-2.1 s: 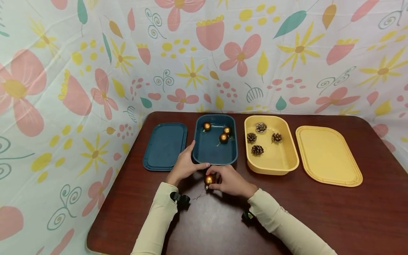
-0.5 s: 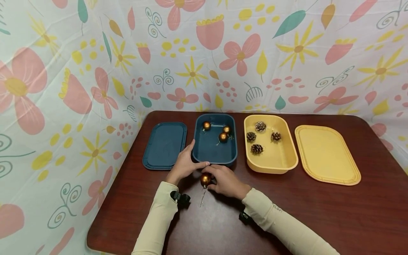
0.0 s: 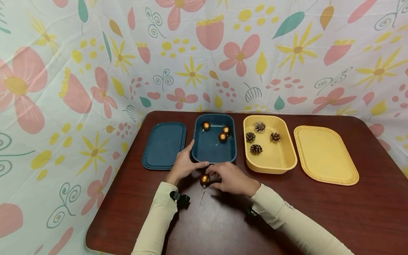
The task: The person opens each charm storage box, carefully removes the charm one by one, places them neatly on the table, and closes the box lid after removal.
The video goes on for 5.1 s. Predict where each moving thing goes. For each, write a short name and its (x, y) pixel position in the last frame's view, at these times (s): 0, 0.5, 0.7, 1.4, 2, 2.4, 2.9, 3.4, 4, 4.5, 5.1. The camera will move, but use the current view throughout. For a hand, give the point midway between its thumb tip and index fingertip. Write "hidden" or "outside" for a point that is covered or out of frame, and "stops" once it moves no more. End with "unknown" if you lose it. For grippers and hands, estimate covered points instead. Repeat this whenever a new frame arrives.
gold ball ornament: (222, 137) (222, 137) (222, 137) (222, 137) (221, 138) (221, 138) (221, 138) (220, 139) (213, 133) (216, 138) (215, 157)
right hand: (214, 180) (219, 159) (223, 144) (222, 134) (225, 136) (227, 137) (227, 138) (226, 138) (218, 135) (220, 141) (221, 157)

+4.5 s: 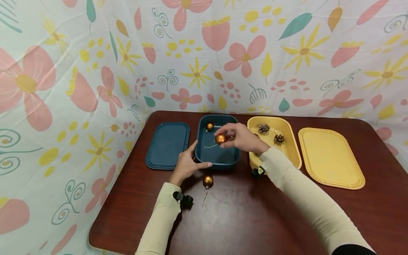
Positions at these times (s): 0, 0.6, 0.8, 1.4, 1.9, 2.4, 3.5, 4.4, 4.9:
gold ball ornament: (220, 139) (219, 158) (218, 165) (219, 178) (219, 181) stops
right hand: (224, 142) (225, 158) (223, 165) (227, 178) (226, 181) (226, 181) (231, 178) (223, 138) (218, 122)

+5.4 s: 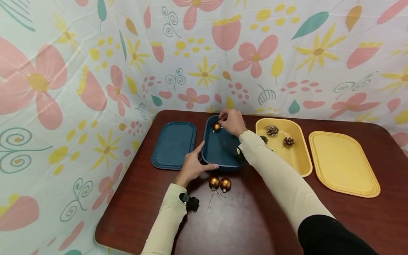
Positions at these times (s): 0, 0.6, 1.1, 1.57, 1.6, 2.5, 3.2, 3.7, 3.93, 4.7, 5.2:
gold ball ornament: (217, 127) (217, 127) (216, 128) (217, 126) (217, 125) (223, 126) (233, 155) (237, 175) (240, 178) (240, 184) (239, 186)
right hand: (226, 121) (223, 124) (221, 127) (222, 126) (222, 126) (227, 128) (237, 154) (241, 175) (244, 179) (243, 187) (243, 188)

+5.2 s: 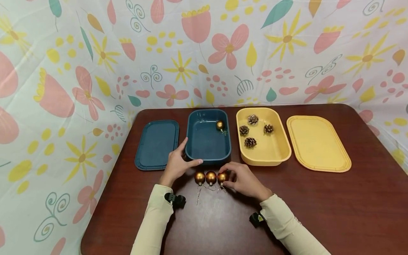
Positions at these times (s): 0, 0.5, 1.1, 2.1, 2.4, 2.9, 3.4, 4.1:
right hand: (227, 179) (229, 179) (227, 178) (228, 179) (228, 178) (229, 177) (223, 164) (222, 124)

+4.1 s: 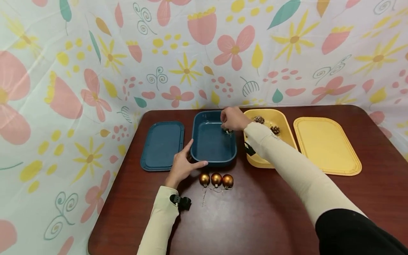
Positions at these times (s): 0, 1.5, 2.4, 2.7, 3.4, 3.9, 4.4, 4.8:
gold ball ornament: (225, 127) (221, 126) (218, 126) (220, 133) (226, 153) (234, 165) (239, 176) (239, 179)
right hand: (228, 125) (227, 126) (222, 128) (224, 134) (232, 153) (239, 165) (245, 178) (247, 180)

